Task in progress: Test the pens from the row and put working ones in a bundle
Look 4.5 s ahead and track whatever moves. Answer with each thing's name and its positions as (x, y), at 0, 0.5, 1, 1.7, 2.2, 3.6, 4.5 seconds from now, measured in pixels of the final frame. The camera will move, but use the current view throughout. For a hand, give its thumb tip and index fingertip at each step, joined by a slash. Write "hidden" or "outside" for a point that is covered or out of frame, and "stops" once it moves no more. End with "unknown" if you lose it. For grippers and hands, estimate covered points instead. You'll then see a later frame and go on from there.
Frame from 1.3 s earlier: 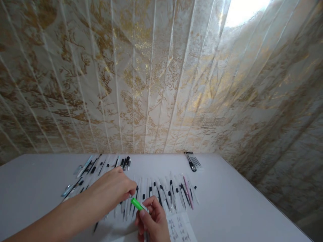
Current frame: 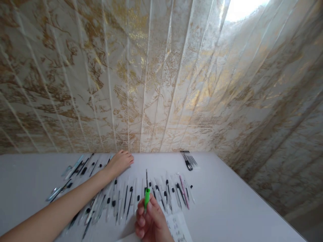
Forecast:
green pen: (147, 200) (144, 200) (142, 199) (144, 200) (145, 198) (142, 193) (140, 190)
gray pen grip with white tip: hidden (123, 167) (124, 166) (137, 183) (136, 184) (129, 177) (127, 180)
left hand: (139, 161)/(134, 164) (122, 155)/(123, 161) (122, 154)/(124, 160) (140, 174)/(138, 178) (141, 176)/(138, 179) (130, 170)/(131, 171) (130, 171)/(131, 174)
right hand: (149, 202)/(146, 203) (146, 202)/(144, 204) (145, 202)/(143, 205) (144, 204)/(146, 204) (148, 201)/(146, 208) (151, 194)/(141, 207) (149, 196)/(147, 203)

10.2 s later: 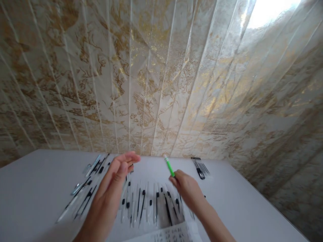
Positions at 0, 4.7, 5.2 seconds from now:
green pen: (171, 169) (197, 167) (197, 167)
black and silver pen: hidden (147, 227) (148, 220)
black ink refill: hidden (123, 203) (147, 204)
right hand: (172, 178)/(174, 181) (144, 231)/(141, 225) (149, 227)/(148, 222)

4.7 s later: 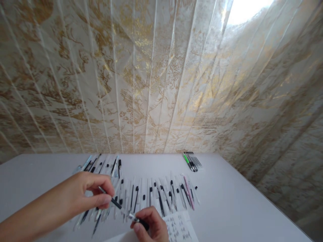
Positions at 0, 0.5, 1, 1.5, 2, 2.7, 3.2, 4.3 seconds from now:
black and silver pen: (139, 221) (139, 214) (139, 216) (140, 216) (141, 213) (143, 212) (145, 213) (151, 209)
black ink refill: (112, 200) (139, 199) (135, 202) (135, 201) (138, 198) (137, 196) (136, 199) hidden
black pen grip with silver tip: (120, 163) (120, 163) (125, 163) (128, 163) (131, 162) (119, 176) (125, 186) (145, 193)
left hand: (111, 199)/(108, 202) (117, 160)/(118, 160) (126, 162)/(124, 160) (132, 162)/(131, 159) (135, 161)/(134, 158) (119, 169)/(119, 174) (127, 179)/(123, 183) (149, 188)/(147, 188)
right hand: (136, 225)/(134, 220) (140, 220)/(140, 216) (138, 222)/(139, 217) (140, 220)/(140, 216) (143, 217)/(142, 213) (144, 213)/(143, 213) (143, 215)/(143, 215) (150, 209)/(149, 211)

